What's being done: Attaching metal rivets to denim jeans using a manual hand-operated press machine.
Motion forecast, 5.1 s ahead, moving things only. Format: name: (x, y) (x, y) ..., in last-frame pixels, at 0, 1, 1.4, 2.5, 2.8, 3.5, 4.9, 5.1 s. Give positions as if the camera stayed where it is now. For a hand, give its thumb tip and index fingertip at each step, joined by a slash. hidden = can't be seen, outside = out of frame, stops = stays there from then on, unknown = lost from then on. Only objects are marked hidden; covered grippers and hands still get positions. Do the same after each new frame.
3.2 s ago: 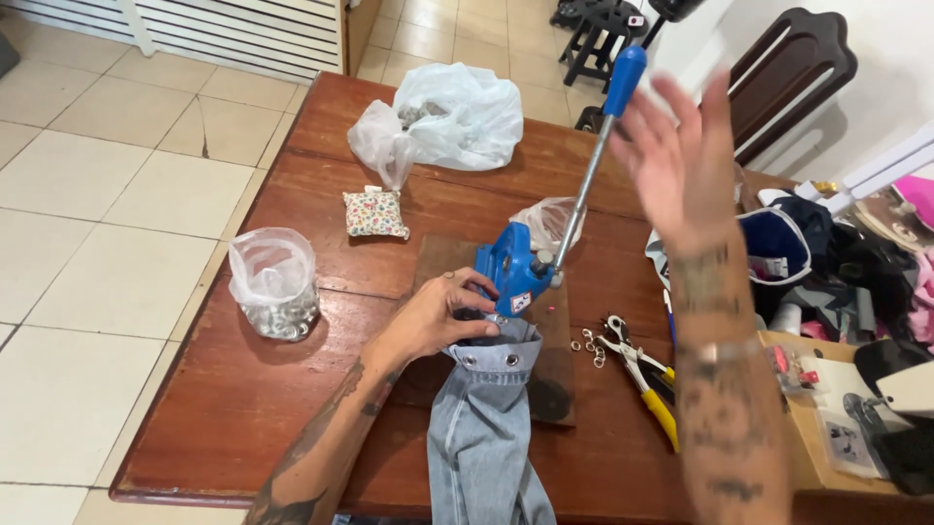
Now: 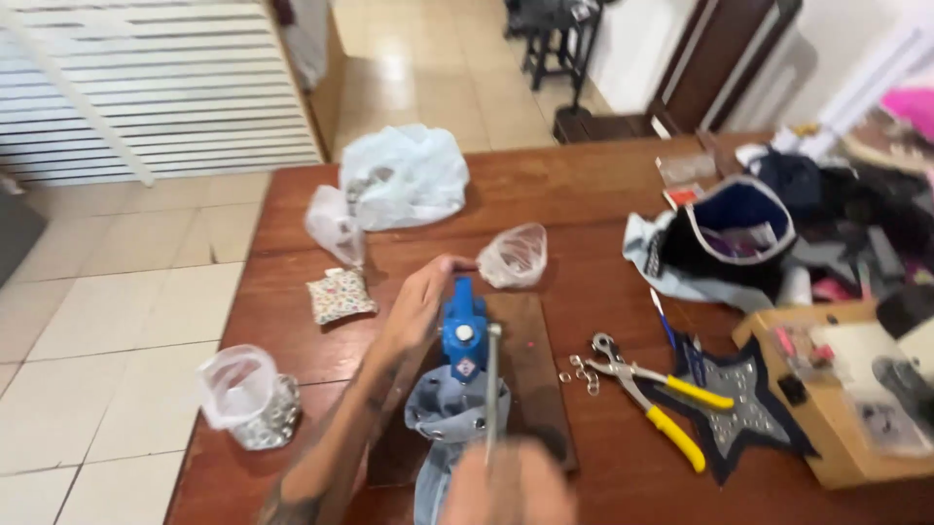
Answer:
light blue denim jeans: (445, 430) outside outside outside outside outside outside outside
left hand: (445, 261)/(471, 274) (428, 469)/(425, 460) outside outside outside outside outside outside

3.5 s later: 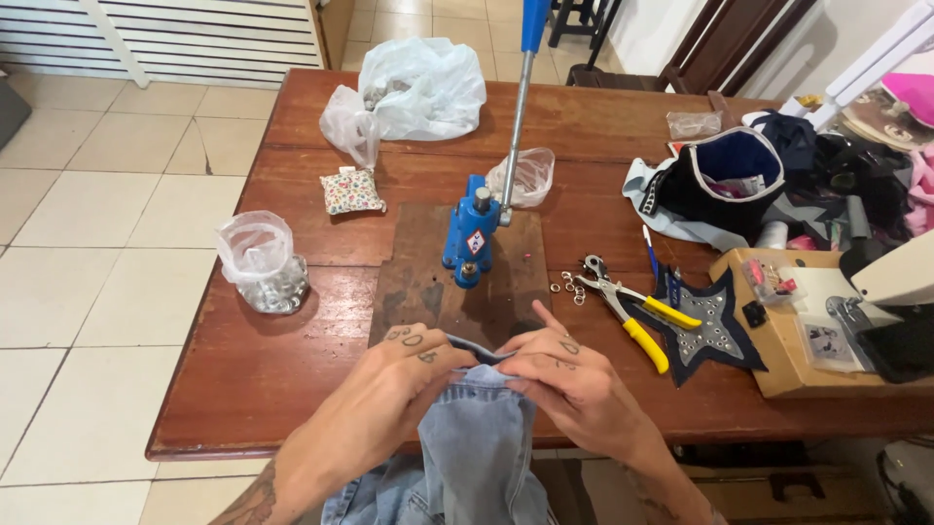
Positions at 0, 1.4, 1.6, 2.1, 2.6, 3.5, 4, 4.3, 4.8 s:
light blue denim jeans: (470, 445) (480, 431) (471, 436) (475, 423) (469, 425) (426, 430) (410, 420) (415, 441) (401, 463)
left hand: (462, 372)/(479, 368) (453, 350)/(453, 354) (458, 382)/(450, 372) (475, 355)/(476, 331) (452, 363)/(466, 345) (387, 378)/(378, 350) (335, 409)/(340, 357) (360, 413)/(361, 366) (374, 409)/(363, 364)
right hand: (512, 380)/(500, 370) (517, 346)/(517, 339) (518, 328)/(502, 338) (509, 308)/(496, 304) (500, 369)/(506, 355) (357, 242)/(356, 240) (370, 182)/(369, 172) (333, 255)/(333, 253) (375, 394)/(369, 389)

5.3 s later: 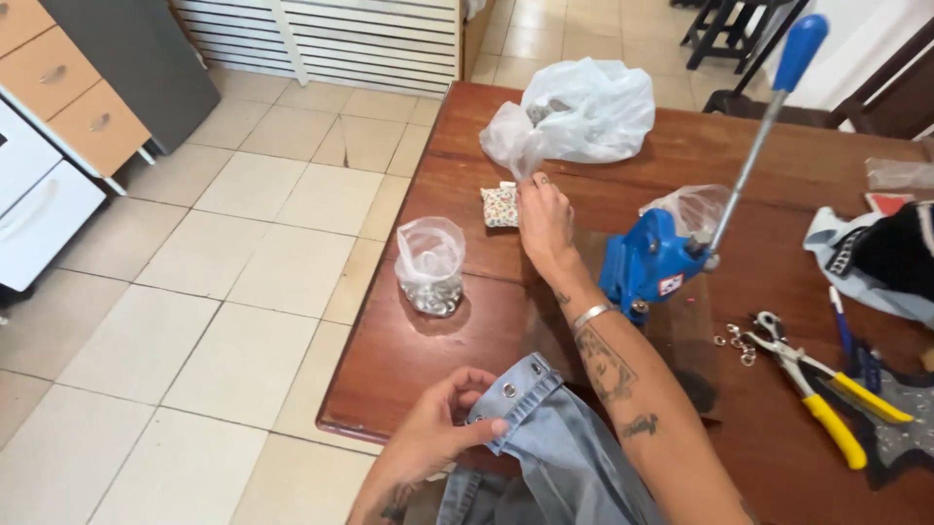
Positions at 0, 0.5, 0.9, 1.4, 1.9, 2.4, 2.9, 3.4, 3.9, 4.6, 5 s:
light blue denim jeans: (562, 459) (560, 480) (573, 508) outside outside (546, 503) (544, 518) outside outside outside outside
left hand: (507, 427)/(502, 394) (542, 365)/(510, 378) (542, 409)/(547, 405) (527, 457)/(530, 453) (515, 457)/(522, 465) (485, 478)/(500, 473) outside/(500, 516) outside outside outside outside/(710, 514)
right hand: (521, 197)/(525, 196) (533, 321)/(528, 316) (594, 424)/(587, 411) (567, 441)/(563, 442) (533, 433)/(537, 437) (525, 199)/(524, 196) (507, 314)/(496, 298) outside outside outside outside

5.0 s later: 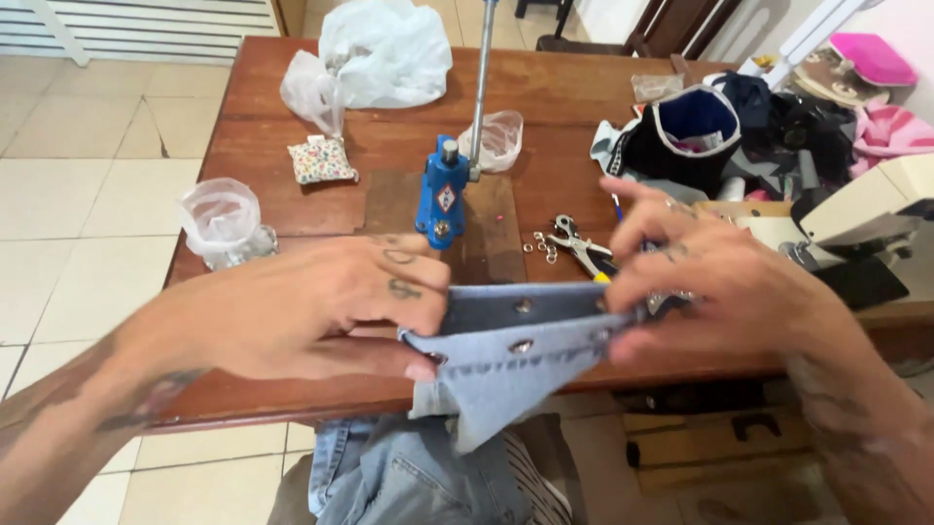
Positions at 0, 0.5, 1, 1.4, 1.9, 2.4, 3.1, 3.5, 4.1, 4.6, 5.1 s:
light blue denim jeans: (474, 408) (455, 384) (453, 385) (456, 396) (471, 410) (447, 440) (450, 436) (453, 433) (454, 436) (477, 436) (479, 412)
left hand: (440, 381)/(400, 366) (441, 307)/(426, 278) (425, 283)/(414, 253) (420, 344)/(407, 301) (350, 341)/(379, 312) (367, 338)/(407, 329) (448, 345)/(437, 351) (419, 331)/(431, 343) (435, 346)/(437, 334) (453, 406)/(469, 388) (480, 425)/(470, 421)
right hand: (618, 361)/(615, 324) (499, 294)/(514, 246) (517, 265)/(521, 238) (510, 327)/(532, 272) (513, 369)/(498, 350) (485, 346)/(477, 328) (466, 353)/(462, 331) (465, 359)/(461, 338) (464, 369)/(460, 348) (501, 381)/(476, 372) (518, 381)/(518, 388)

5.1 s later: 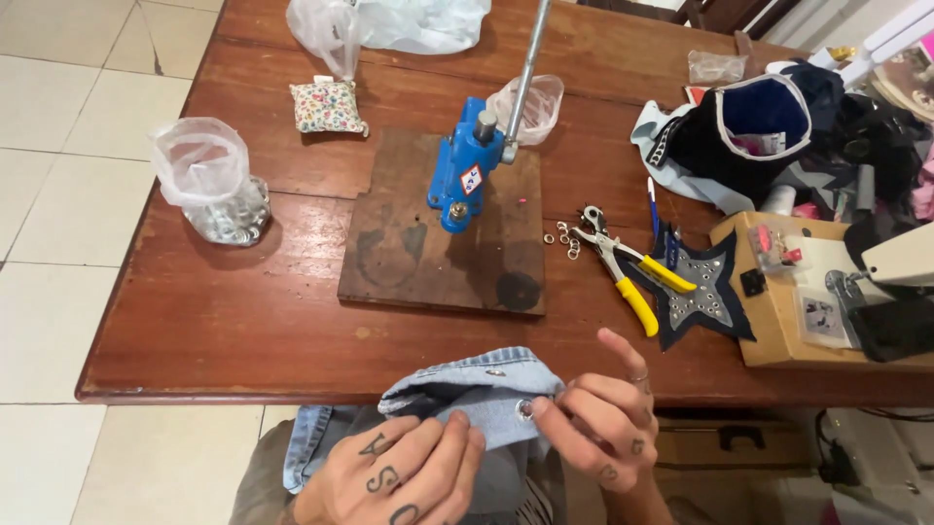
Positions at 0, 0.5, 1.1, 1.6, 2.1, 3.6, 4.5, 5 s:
light blue denim jeans: (489, 430) (473, 447) (481, 452) (467, 454) (497, 449) (477, 468) (437, 475) (350, 491)
left hand: (488, 446)/(478, 442) (440, 436)/(434, 443) (436, 439)/(435, 414) (413, 428)/(402, 436) (413, 452)/(418, 431) (484, 362)/(499, 370) (317, 437)/(292, 428) (283, 500)/(260, 497)
right hand: (536, 397)/(537, 408) (533, 410)/(536, 415) (560, 422)/(569, 413) (562, 435)/(558, 420) (585, 428)/(590, 453) (577, 375)/(596, 369) (743, 471)/(745, 498) outside/(411, 478)

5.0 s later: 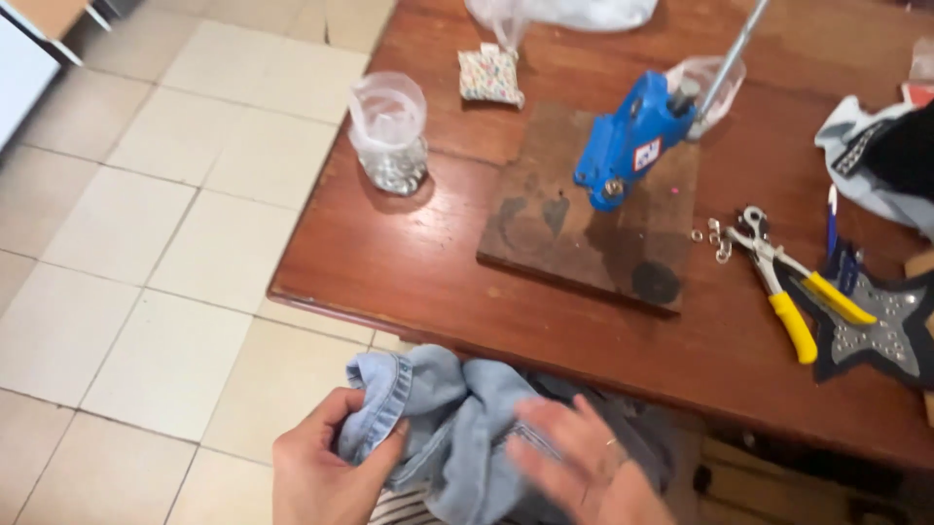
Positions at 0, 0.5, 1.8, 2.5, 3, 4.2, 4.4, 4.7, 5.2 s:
light blue denim jeans: (460, 437) (543, 408) (579, 385) (550, 391) (557, 326) (558, 302) (561, 296) (558, 329) (548, 378)
left hand: (403, 428)/(386, 420) (447, 432)/(455, 349) (580, 334)/(570, 334) (543, 300)/(538, 299) (602, 229)/(592, 236) (600, 186)/(589, 196) (603, 185)/(593, 195) (593, 255)/(591, 253) (583, 296)/(591, 277)
right hand: (524, 521)/(522, 441) (585, 418)/(623, 398) (623, 409)/(634, 348) (620, 328)/(615, 329) (606, 229)/(601, 236) (609, 178)/(607, 193) (612, 180)/(612, 192) (603, 256)/(602, 262) (599, 295)/(593, 297)

